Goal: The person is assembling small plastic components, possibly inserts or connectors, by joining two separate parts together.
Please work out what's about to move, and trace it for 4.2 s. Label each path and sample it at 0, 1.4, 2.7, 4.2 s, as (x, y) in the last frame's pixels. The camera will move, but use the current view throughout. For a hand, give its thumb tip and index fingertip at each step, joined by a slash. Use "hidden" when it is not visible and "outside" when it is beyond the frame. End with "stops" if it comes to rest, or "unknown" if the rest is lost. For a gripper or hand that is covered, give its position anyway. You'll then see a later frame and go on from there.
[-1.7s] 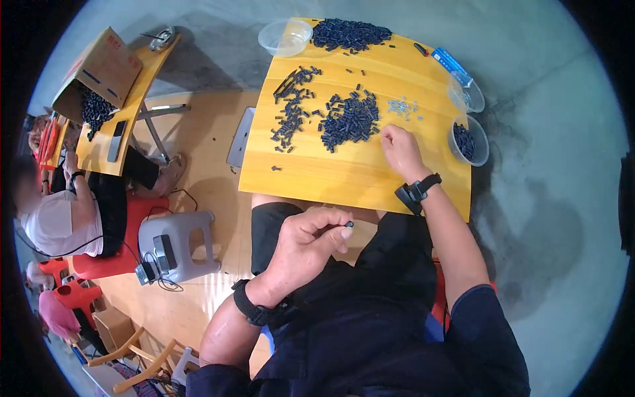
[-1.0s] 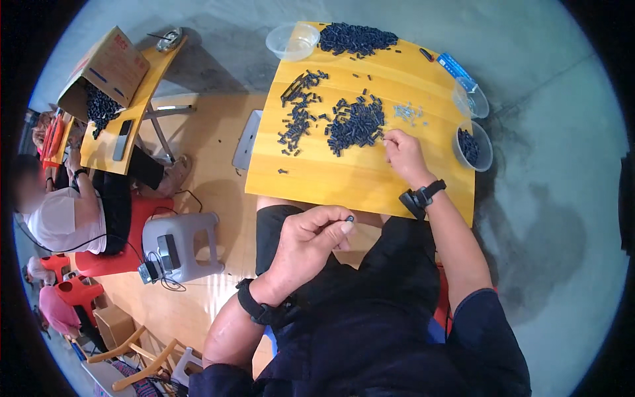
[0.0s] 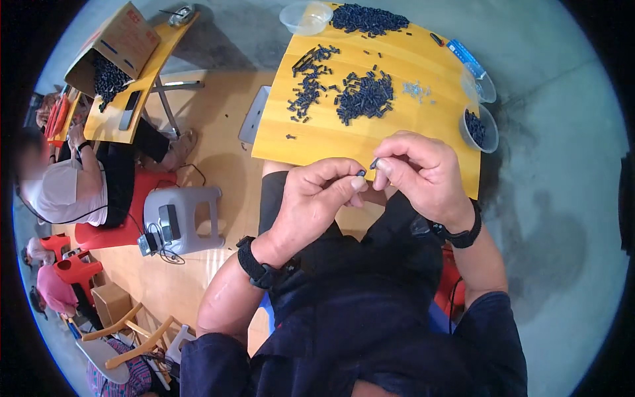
small black plastic socket: (361, 174) (368, 184) (373, 196) hidden
small black plastic insert: (374, 164) (372, 181) (374, 194) hidden
left hand: (358, 180)/(364, 174) (367, 189)/(374, 189) (372, 200)/(381, 201) (361, 205)/(376, 197)
right hand: (385, 163)/(380, 162) (381, 182)/(373, 179) (366, 170)/(380, 211) (355, 180)/(369, 220)

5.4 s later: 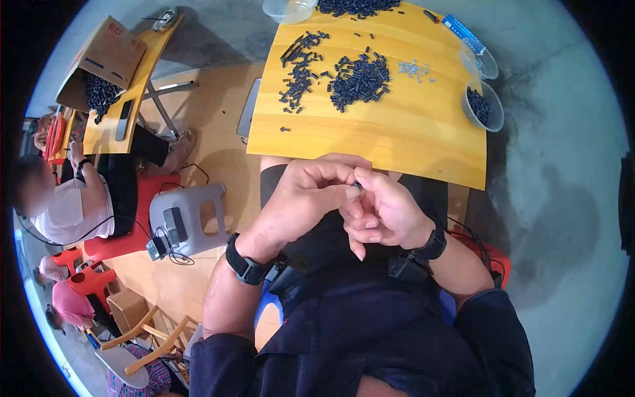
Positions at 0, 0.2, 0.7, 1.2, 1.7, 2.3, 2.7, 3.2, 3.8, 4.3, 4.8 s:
small black plastic socket: (355, 186) (360, 181) (368, 173) hidden hidden hidden hidden hidden hidden hidden hidden
small black plastic insert: (358, 184) (363, 179) (371, 172) hidden hidden hidden hidden hidden hidden hidden hidden
small black plastic socket: hidden hidden hidden hidden hidden hidden (353, 128) hidden hidden (338, 163) (347, 164)
left hand: (353, 187)/(364, 183) (359, 192)/(369, 180) (357, 190)/(361, 166) (355, 189)/(357, 177) (350, 187)/(349, 174) (349, 184)/(347, 169) (333, 161)/(328, 150) (332, 158)/(345, 158) (329, 159)/(339, 159) (336, 167)/(344, 164) (344, 168)/(351, 167)
right hand: (363, 162)/(364, 213) (361, 169)/(368, 212) (374, 160)/(364, 190) (485, 97)/(487, 98) (384, 103)/(384, 104) (351, 109)/(356, 110) (354, 131)/(351, 128) (339, 169)/(335, 169) (402, 93)/(401, 90) (394, 81)/(394, 81) (404, 97)/(398, 96)

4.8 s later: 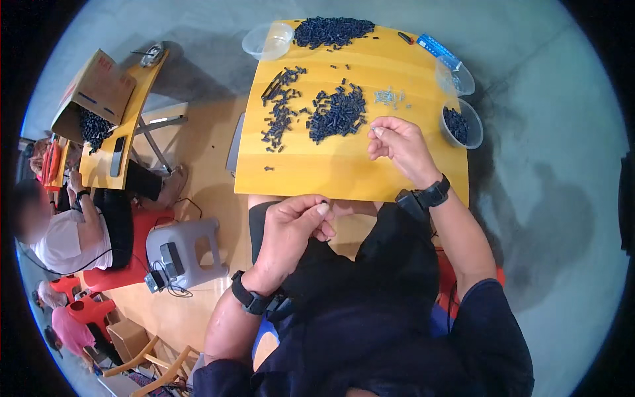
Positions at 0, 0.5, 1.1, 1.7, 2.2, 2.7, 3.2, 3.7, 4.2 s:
small black plastic socket: (325, 201) (334, 207) (340, 213) (337, 210) (335, 207) (335, 209) (339, 211) stops
tiny silver metal spring: (372, 129) (359, 181) (343, 213) (339, 208) (335, 205) (335, 208) (339, 210) stops
left hand: (323, 206)/(330, 204) (332, 213)/(339, 207) (339, 220)/(345, 214) (340, 218)/(346, 214) (334, 212)/(343, 210) (333, 214)/(341, 210) (343, 223)/(352, 218) (337, 215)/(345, 215) (341, 216)/(344, 217)
right hand: (379, 128)/(373, 128) (370, 173)/(363, 182) (349, 203)/(347, 213) (342, 208)/(344, 216) (345, 208)/(339, 204) (343, 212)/(337, 208) (351, 227)/(348, 222) (345, 163)/(344, 165) (321, 143)/(318, 135)

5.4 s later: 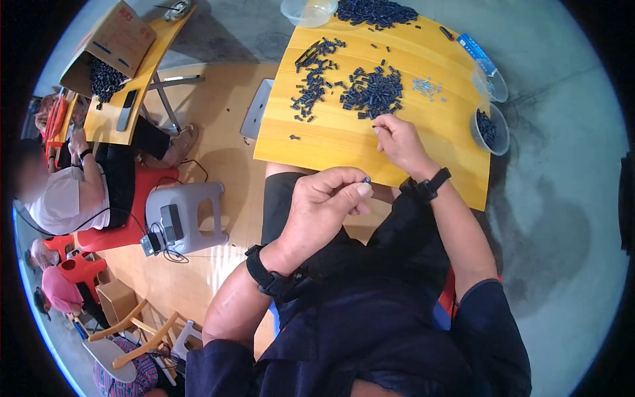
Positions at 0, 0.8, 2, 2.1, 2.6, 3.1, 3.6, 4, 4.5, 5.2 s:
small black plastic socket: (368, 180) (377, 192) (374, 192) (373, 190) (369, 188) stops
tiny silver metal spring: (368, 179) (378, 191) hidden hidden hidden hidden hidden hidden hidden hidden
small black plastic insert: (374, 127) (393, 192) (381, 194) (379, 191) (375, 190) (375, 188) (375, 185) (374, 187) (370, 185) (369, 185)
left hand: (363, 187)/(368, 183) (372, 201)/(379, 193) (371, 199)/(378, 193) (370, 197)/(377, 192) (368, 196)/(375, 192) (368, 191)/(375, 188) (366, 191)/(373, 185) (367, 191)/(372, 187) (363, 192)/(369, 186) (365, 195)/(373, 182)
right hand: (377, 129)/(377, 128) (408, 182)/(396, 185) (392, 180)/(385, 188) (387, 178)/(382, 186) (378, 178)/(378, 189) (374, 179)/(375, 186) (383, 176)/(379, 189) (381, 174)/(378, 186) (375, 172)/(374, 183) (372, 172)/(369, 205)

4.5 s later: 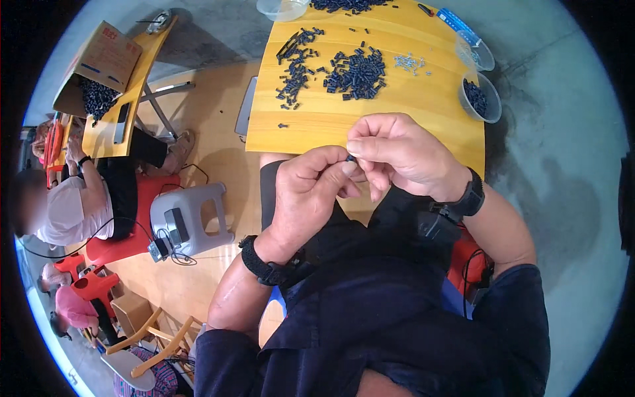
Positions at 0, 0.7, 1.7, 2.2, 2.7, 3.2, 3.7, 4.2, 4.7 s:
left hand: (348, 165)/(354, 160) (348, 167)/(354, 153) (351, 175)/(360, 162) (355, 176)/(363, 162) (353, 176)/(363, 166) (355, 181)/(364, 179) (348, 172)/(354, 157) (350, 168)/(351, 146) (351, 176)/(357, 163)
right hand: (355, 142)/(356, 155) (350, 141)/(353, 177) (349, 138)/(355, 194) (347, 143)/(366, 187) (342, 148)/(348, 179) (356, 149)/(362, 191) (356, 141)/(356, 183) (364, 131)/(345, 176) (355, 147)/(346, 196)

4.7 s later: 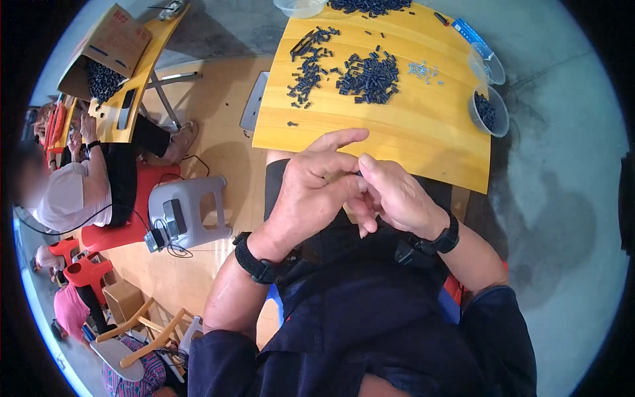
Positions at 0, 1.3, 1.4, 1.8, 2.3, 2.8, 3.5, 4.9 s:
small black plastic socket: hidden (365, 174) (367, 173) (362, 171) (362, 164) (364, 161) (366, 169) hidden
small black plastic insert: hidden (368, 171) (370, 170) (367, 165) (364, 159) (366, 156) hidden hidden
left hand: (363, 181)/(370, 169) (367, 182)/(378, 172) (368, 181)/(379, 172) (363, 171)/(376, 166) (360, 169)/(372, 167) (360, 167)/(374, 156) (367, 177)/(382, 161) (363, 189)/(363, 173)
right hand: (370, 152)/(356, 201) (371, 158)/(370, 192) (374, 155)/(371, 191) (369, 151)/(351, 188) (374, 143)/(363, 185) (377, 140)/(354, 177) (374, 154)/(373, 197) (479, 101)/(481, 108)

